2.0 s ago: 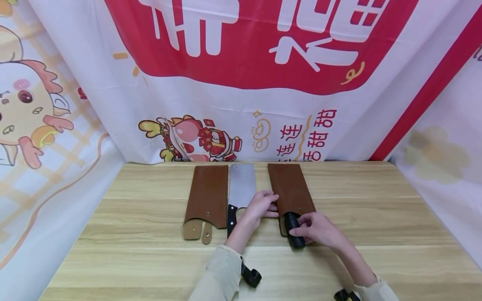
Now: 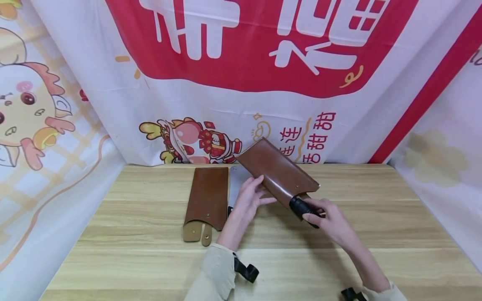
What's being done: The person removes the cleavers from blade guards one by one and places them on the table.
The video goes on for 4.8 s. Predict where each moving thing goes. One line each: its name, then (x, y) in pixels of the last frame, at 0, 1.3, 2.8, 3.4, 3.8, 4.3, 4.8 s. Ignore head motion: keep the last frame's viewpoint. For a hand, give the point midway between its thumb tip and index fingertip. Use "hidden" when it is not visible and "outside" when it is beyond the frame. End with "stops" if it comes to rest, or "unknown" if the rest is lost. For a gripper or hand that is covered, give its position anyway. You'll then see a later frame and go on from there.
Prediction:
brown leather blade guard: (276, 172) (263, 168) (259, 167) (260, 168) (264, 166) stops
black cleaver: (304, 210) (304, 193) (304, 181) (305, 179) (308, 178) stops
left hand: (261, 176) (249, 171) (246, 172) (245, 172) (247, 171) (246, 170) (229, 167)
right hand: (298, 208) (311, 188) (311, 177) (313, 175) (317, 174) stops

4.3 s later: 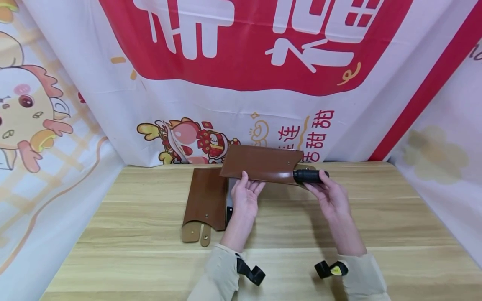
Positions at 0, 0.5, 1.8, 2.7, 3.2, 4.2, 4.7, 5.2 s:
brown leather blade guard: (262, 164) (263, 163) (242, 165) (240, 166) (230, 165) (212, 158) (229, 160) (255, 167)
black cleaver: (307, 176) (307, 175) (304, 171) (302, 174) (299, 174) (298, 185) (316, 170) (323, 166)
left hand: (244, 170) (227, 167) (237, 166) (232, 166) (223, 165) (205, 162) (218, 162) (243, 168)
right hand: (316, 171) (315, 170) (334, 169) (326, 173) (329, 179) (322, 197) (336, 187) (340, 183)

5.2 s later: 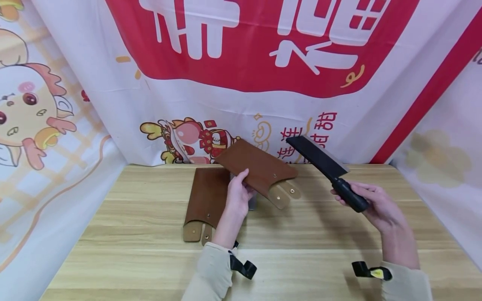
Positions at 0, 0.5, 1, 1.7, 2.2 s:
brown leather blade guard: (257, 168) (278, 183) (281, 195) stops
black cleaver: (326, 168) (327, 169) (320, 174) (319, 184) (316, 193)
left hand: (245, 169) (265, 178) (269, 186) (274, 193) (263, 189)
right hand: (343, 185) (342, 185) (331, 188) (326, 194) (318, 209)

